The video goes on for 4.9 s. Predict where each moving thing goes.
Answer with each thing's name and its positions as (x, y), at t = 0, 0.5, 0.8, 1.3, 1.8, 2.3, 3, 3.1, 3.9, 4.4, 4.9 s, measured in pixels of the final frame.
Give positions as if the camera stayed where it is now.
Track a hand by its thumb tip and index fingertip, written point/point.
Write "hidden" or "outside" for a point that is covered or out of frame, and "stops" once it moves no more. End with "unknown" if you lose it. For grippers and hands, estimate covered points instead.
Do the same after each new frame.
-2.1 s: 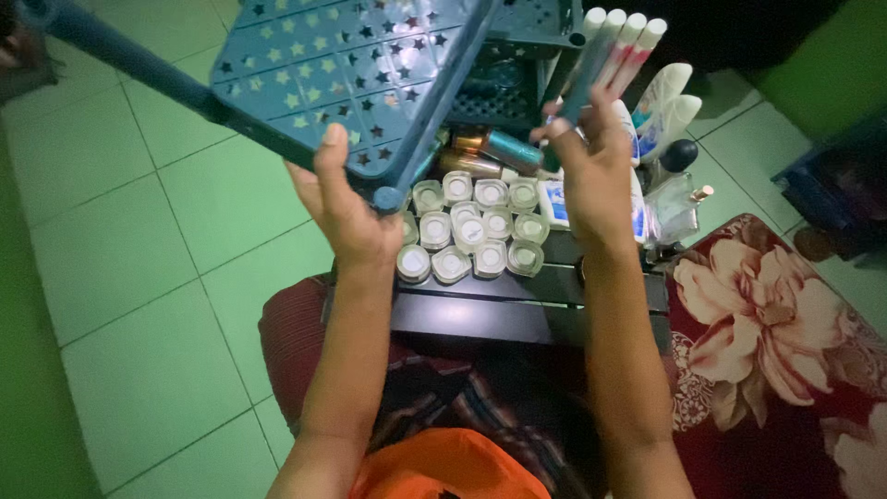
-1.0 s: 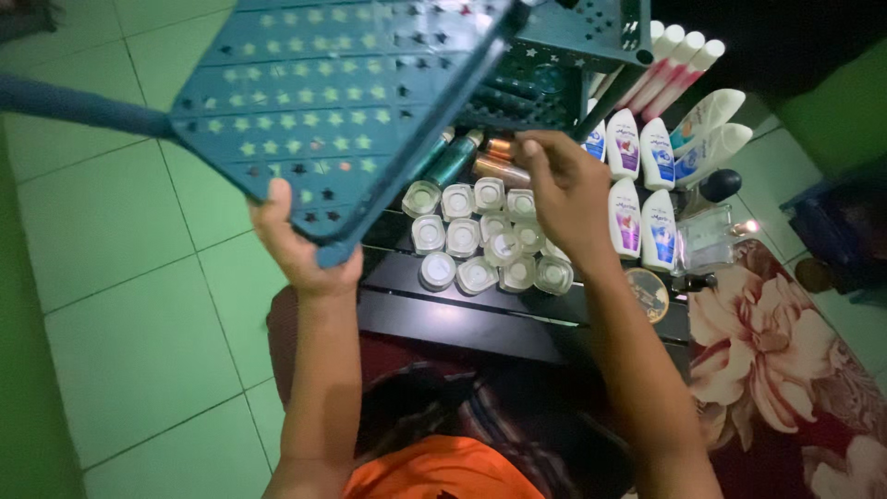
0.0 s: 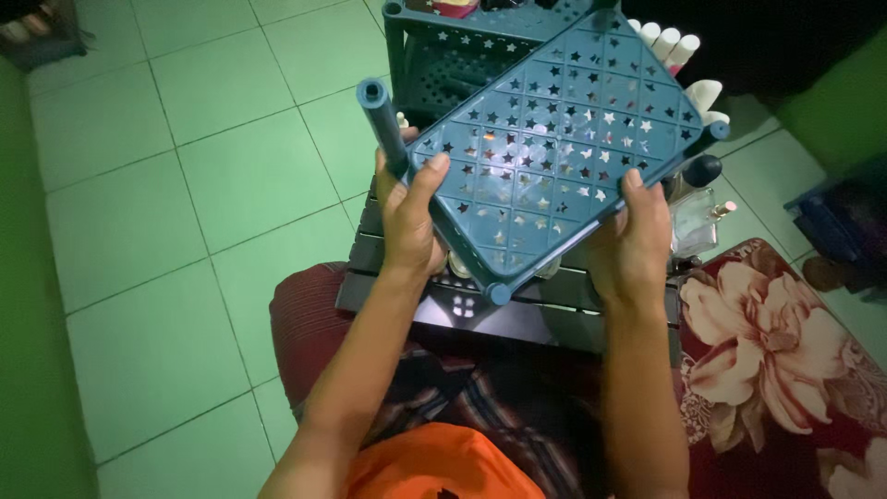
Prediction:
teal plastic tray with star holes: (554, 146) (594, 121) (597, 127) (610, 133) (605, 88) (573, 94) (519, 134) (502, 134) (344, 135) (332, 137) (334, 149)
teal plastic rack leg: (384, 128) (442, 158) (510, 183) (538, 191) (599, 201) (566, 208) (772, 179) (754, 183) (555, 143) (496, 112) (484, 113)
teal plastic rack leg: (604, 8) hidden hidden hidden hidden hidden hidden hidden (481, 36) (466, 41) (461, 64)
left hand: (436, 164)/(411, 130) (482, 175)/(444, 141) (474, 183)/(486, 154) (527, 192)/(474, 155) (547, 193)/(477, 143) (541, 196)/(471, 136) (405, 172)/(377, 125) (376, 165)/(358, 124) (231, 193)/(260, 154) (216, 199)/(246, 165) (222, 200)/(250, 168)
right hand: (633, 177)/(618, 155) (477, 247)/(531, 152) (445, 169)/(486, 161) (506, 139)/(502, 195) (581, 213)/(600, 231) (571, 175)/(544, 199) (775, 197)/(784, 187) (777, 185)/(767, 187) (562, 156)/(576, 155) (503, 114)/(517, 103) (510, 150)/(520, 128)

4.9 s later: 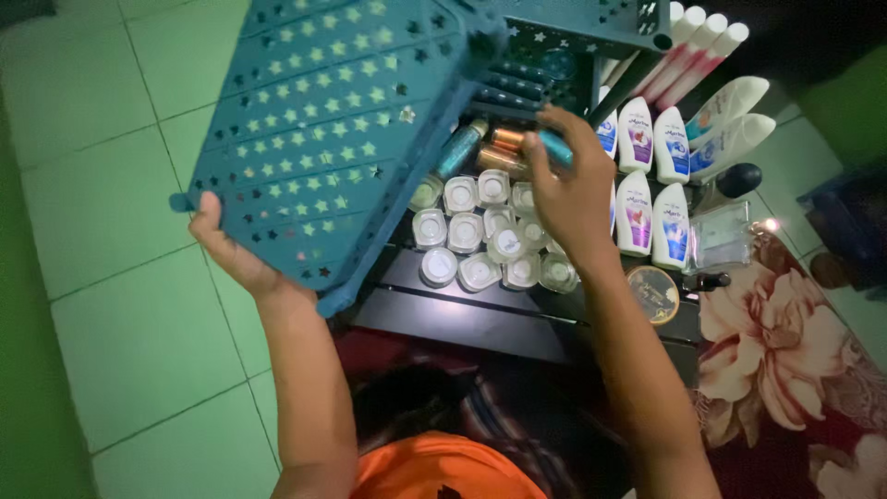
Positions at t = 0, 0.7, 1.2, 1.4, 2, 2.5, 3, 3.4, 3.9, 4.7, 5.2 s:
teal plastic tray with star holes: (337, 139) (484, 190) (471, 134) (467, 125) (419, 79) (437, 107) (333, 48) (243, 59) (247, 97) (384, 108) (591, 201)
teal plastic rack leg: (485, 42) (643, 39) (713, 51) (713, 70) (669, 146) (622, 169) (649, 161) (622, 161) (502, 91) hidden hidden
left hand: (210, 200)/(240, 159) (303, 185)/(347, 153) (492, 260)/(490, 218) (494, 232)/(495, 208) (471, 225)/(476, 170) (471, 241)/(467, 190) (415, 214)/(404, 159) (324, 201)/(303, 132) (326, 220)/(314, 160) (470, 254)/(455, 198) (528, 250)/(578, 227)
right hand: (535, 144)/(547, 118) (650, 210)/(607, 199) (609, 241)/(570, 217) (587, 251)/(564, 224) (760, 187)/(637, 206) (630, 176)/(605, 210) (677, 192)/(668, 174) (615, 182)/(640, 154) (536, 83)/(544, 68) (702, 214)/(659, 186) (734, 260)/(713, 213)

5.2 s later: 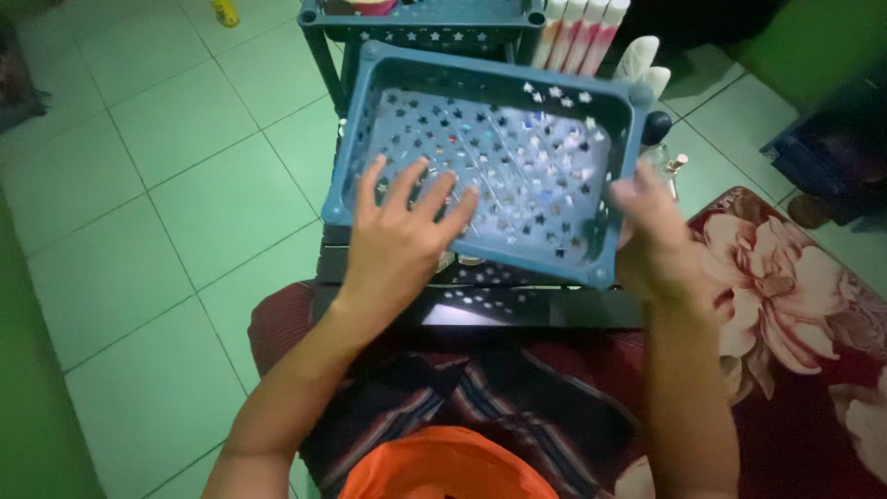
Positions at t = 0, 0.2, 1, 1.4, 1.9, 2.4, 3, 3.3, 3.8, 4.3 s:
teal plastic tray with star holes: (485, 166) (485, 178) (266, 137) (186, 50) (214, 54) (225, 65) (289, 92) (306, 102) (317, 106) (303, 94)
small black cosmetic bottles: outside outside outside outside outside outside (627, 164) (594, 217) (571, 202) (573, 210)
left hand: (442, 220)/(474, 189) (447, 257)/(472, 215) (177, 240)/(182, 192) (129, 166)/(122, 129) (160, 174)/(162, 139) (174, 183)/(176, 145) (226, 195)/(234, 158) (232, 194)/(238, 152) (240, 192)/(252, 153) (233, 194)/(241, 150)
right hand: (614, 190)/(600, 157) (576, 206)/(574, 180) (514, 39)/(513, 34) outside outside outside (622, 185)/(638, 162) (592, 228)/(607, 208) (572, 229)/(562, 199) (582, 226)/(578, 208)

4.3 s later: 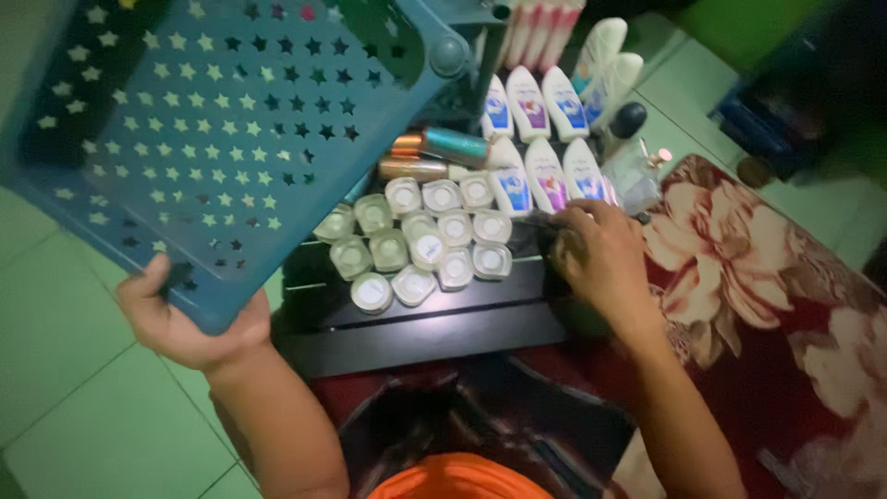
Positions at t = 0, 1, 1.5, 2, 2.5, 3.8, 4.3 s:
teal plastic tray with star holes: (222, 125) (94, 111) (99, 113) (75, 113) (90, 83) (154, 120) (142, 127)
small black cosmetic bottles: (552, 222) hidden hidden hidden (528, 217) hidden hidden
yellow and pink packet bundle: hidden outside outside outside outside (546, 247) (548, 241)
left hand: (147, 265)/(150, 203) (75, 281)/(66, 229) (75, 280)/(71, 227) (78, 279)/(59, 232) (91, 259)/(70, 208) (138, 257)/(133, 200) (127, 263)/(125, 205)
right hand: (563, 237)/(556, 219) outside (318, 3)/outside outside outside (558, 263)/(577, 229) (550, 261)/(597, 216)

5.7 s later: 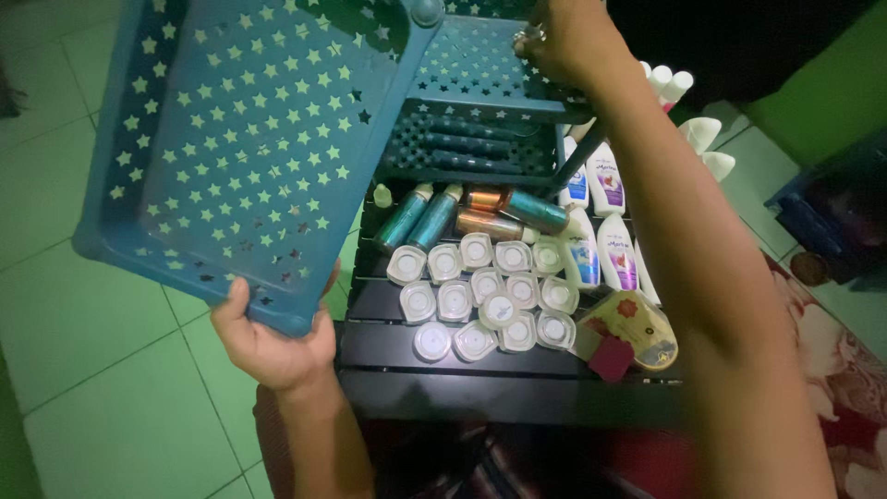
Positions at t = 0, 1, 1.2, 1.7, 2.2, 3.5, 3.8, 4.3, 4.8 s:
teal plastic tray with star holes: (256, 139) (245, 155) (291, 163) (301, 176) (270, 163) (390, 215) (475, 225) (653, 204) (504, 240)
small metal nail clipper: (527, 40) (688, 196) (733, 240) (675, 345) (666, 352) hidden hidden hidden hidden
left hand: (232, 288)/(225, 228) (223, 294)/(224, 234) (254, 294)/(256, 236) (264, 303)/(257, 246) (247, 298)/(242, 241) (264, 297)/(269, 230) (316, 286)/(338, 220) (309, 279)/(338, 284) (249, 343)/(326, 249)

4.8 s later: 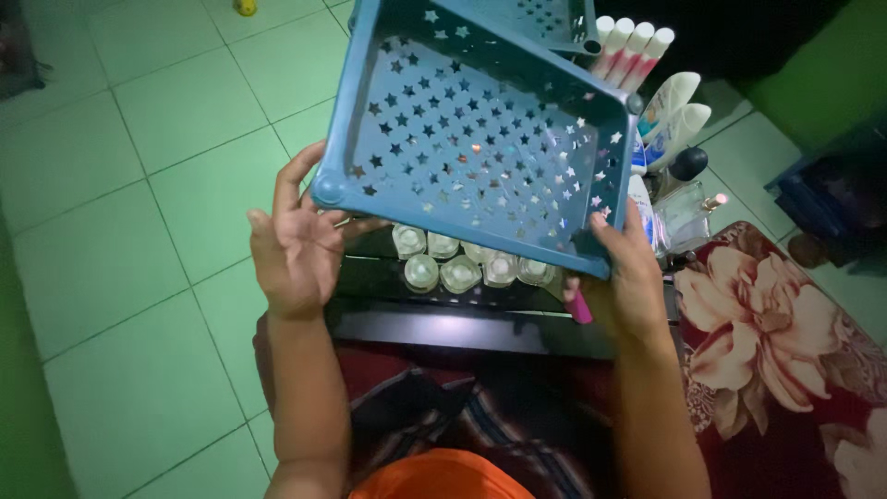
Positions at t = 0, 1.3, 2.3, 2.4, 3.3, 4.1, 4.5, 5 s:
teal plastic tray with star holes: (478, 139) outside (492, 10) (485, 11) outside stops
left hand: (251, 208)/(322, 149) (346, 30)/(337, 4) (364, 48)/(362, 33) (364, 48)/(363, 32) (378, 75)/(369, 62) (361, 135)/(366, 91) (361, 135)/(374, 107) (371, 123)/(372, 111)
right hand: (601, 219)/(593, 200) outside outside/(607, 1) outside/(601, 1) (459, 49)/(479, 62) (386, 102)/(396, 89) (345, 63)/(356, 80) (340, 48)/(352, 77)

